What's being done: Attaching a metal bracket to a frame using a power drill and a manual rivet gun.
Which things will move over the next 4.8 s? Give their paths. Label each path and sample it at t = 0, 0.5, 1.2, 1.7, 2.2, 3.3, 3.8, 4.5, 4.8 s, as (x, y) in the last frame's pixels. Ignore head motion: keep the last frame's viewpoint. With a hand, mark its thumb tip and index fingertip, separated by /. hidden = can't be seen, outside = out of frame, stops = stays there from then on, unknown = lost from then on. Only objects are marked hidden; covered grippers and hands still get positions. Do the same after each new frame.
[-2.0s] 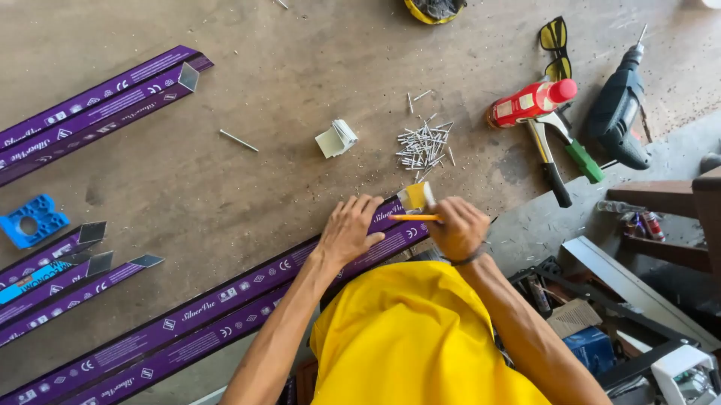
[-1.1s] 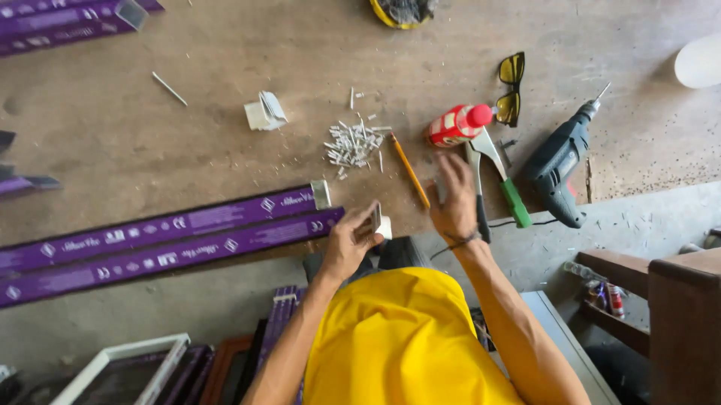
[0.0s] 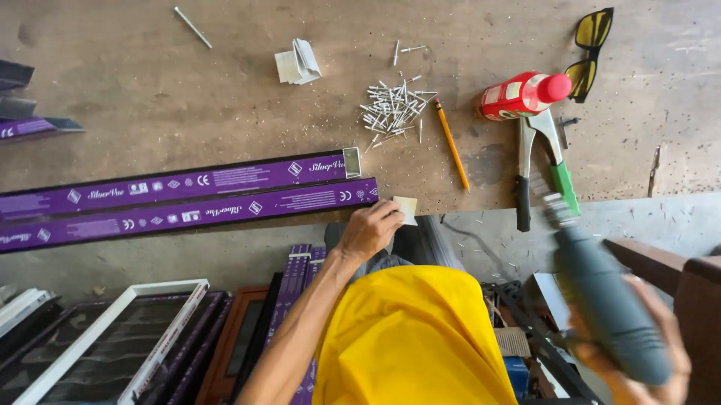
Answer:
dark teal power drill: (606, 301) (465, 281) (457, 278) (453, 267) (447, 263) (438, 281) (439, 279) (443, 270) (446, 267)
left hand: (400, 220)/(399, 220) (394, 214)/(404, 206) (394, 213)/(406, 205) (395, 218)/(399, 207) stops
right hand: (577, 349)/(634, 281) (451, 324)/(473, 262) (440, 312)/(461, 250) (430, 290)/(452, 231) (431, 280)/(439, 217) (424, 302)/(434, 234) (427, 300)/(436, 233) (435, 290)/(433, 225) (442, 293)/(430, 223)

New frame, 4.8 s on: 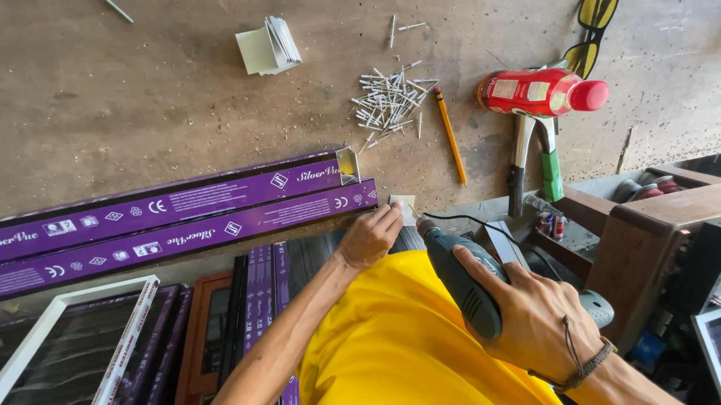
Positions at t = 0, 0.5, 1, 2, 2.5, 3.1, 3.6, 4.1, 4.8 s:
dark teal power drill: (465, 279) (469, 281) (500, 307) (471, 281) (470, 280) (467, 283) (466, 284) (465, 285) (461, 277)
right hand: (479, 320)/(455, 244) (483, 325)/(450, 251) (509, 345)/(492, 269) (475, 317)/(469, 250) (476, 316)/(469, 250) (474, 317)/(467, 253) (473, 318)/(466, 255) (473, 318)/(466, 254) (468, 314)/(458, 245)

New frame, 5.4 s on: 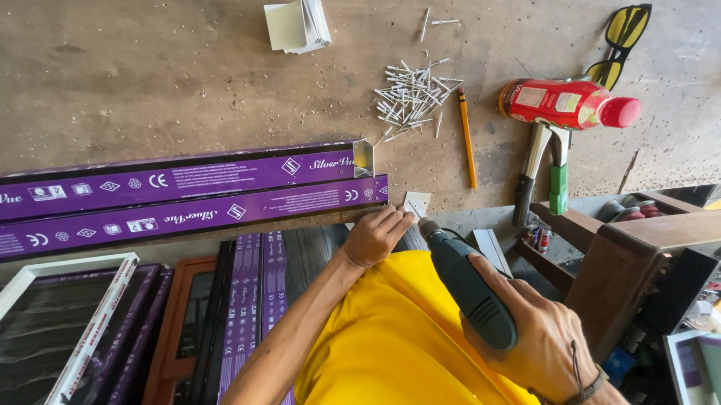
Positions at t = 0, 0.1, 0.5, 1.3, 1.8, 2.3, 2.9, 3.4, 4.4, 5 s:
small metal angle bracket: (417, 204) (416, 203) (417, 204) (417, 203) (419, 203) (417, 203) (418, 202) (420, 202) (422, 224) (293, 281)
dark teal power drill: (471, 285) (468, 286) (460, 293) (462, 288) (458, 291) (461, 288) (463, 280) (468, 277) (660, 182) (667, 137)
left hand: (410, 227)/(415, 215) (409, 226)/(414, 215) (410, 225)/(414, 214) (409, 224)/(414, 213) (409, 224)/(416, 213) (409, 225)/(415, 213) (409, 224)/(416, 213) (411, 222)/(417, 212) (421, 243)/(421, 239) (300, 291)/(297, 299)
right hand: (471, 322)/(475, 254) (468, 324)/(472, 253) (457, 327)/(466, 253) (468, 325)/(464, 248) (461, 332)/(458, 250) (467, 331)/(451, 249) (471, 329)/(455, 244) (477, 328)/(456, 242) (662, 215)/outside (689, 168)/outside

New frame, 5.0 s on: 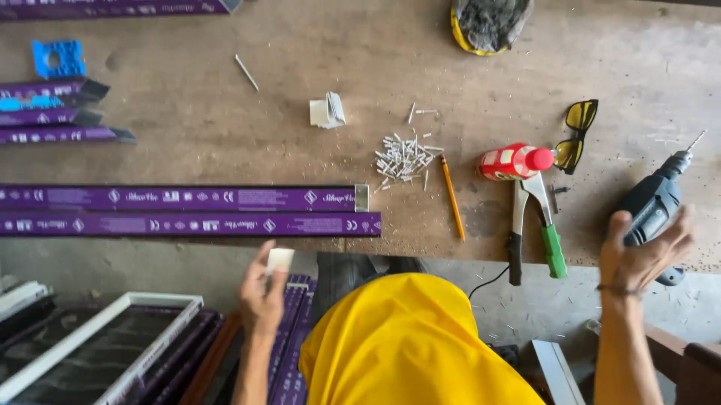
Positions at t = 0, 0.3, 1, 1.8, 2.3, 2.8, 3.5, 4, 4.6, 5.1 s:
small metal angle bracket: (279, 261) (360, 217) (361, 194) (363, 192) (360, 194) (362, 193) (363, 197) (363, 197) (350, 190) (354, 190)
left hand: (282, 268)/(280, 278) (362, 229)/(352, 233) (324, 198)/(359, 170) (327, 199)/(363, 190) (324, 205)/(358, 193) (329, 198)/(359, 192) (328, 194)/(364, 192) (328, 202)/(356, 199) stops
right hand: (627, 210)/(692, 205) (359, 235)/(371, 205) (338, 207)/(363, 199) (353, 203)/(354, 203) (349, 206)/(352, 204) (347, 202)/(351, 204) (425, 135)/(424, 129) (356, 193)/(348, 187) (334, 200)/(329, 196) (338, 196)/(337, 198)

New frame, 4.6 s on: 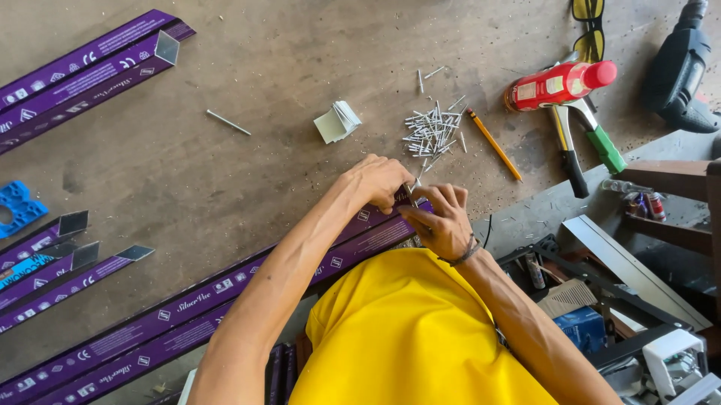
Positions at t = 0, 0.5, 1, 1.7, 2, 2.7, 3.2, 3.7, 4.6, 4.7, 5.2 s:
rivet gun with green and black handles: (580, 138) (580, 138) (580, 138) (679, 174) (523, 239) (461, 239) (457, 244) (456, 233) (460, 243) stops
right hand: (407, 213)/(402, 212) (408, 207)/(407, 209) (422, 217)/(415, 195) (638, 184)/(684, 163) (542, 293)/(515, 271) (491, 285)/(470, 272) (494, 284)/(473, 273) (491, 277)/(460, 266) (509, 287)/(473, 232) (516, 287)/(472, 235) (489, 295)/(455, 277)

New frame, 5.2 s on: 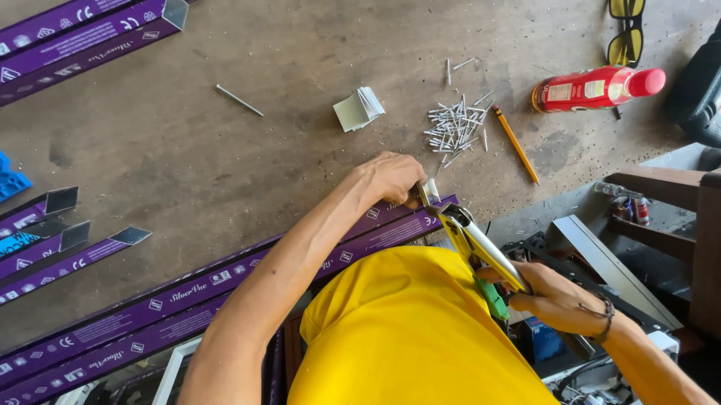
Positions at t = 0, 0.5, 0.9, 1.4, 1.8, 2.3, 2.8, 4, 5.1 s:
rivet gun with green and black handles: (479, 247) (472, 246) (461, 251) (456, 246) (444, 247) (451, 245) (443, 238) (441, 237) (475, 249)
left hand: (410, 205)/(413, 199) (411, 201)/(414, 199) (404, 196)/(410, 196) (399, 199)/(410, 197) (400, 200)/(408, 196) (400, 202)/(407, 195) (401, 201)/(407, 196) (401, 198)/(413, 195) (401, 199)/(425, 184)
right hand: (510, 303)/(472, 281) (503, 300)/(474, 278) (500, 303)/(478, 248) (495, 284)/(474, 227) (441, 266)/(454, 246) (469, 290)/(466, 263) (445, 260)/(455, 240) (444, 254)/(452, 237) (485, 288)/(488, 259)

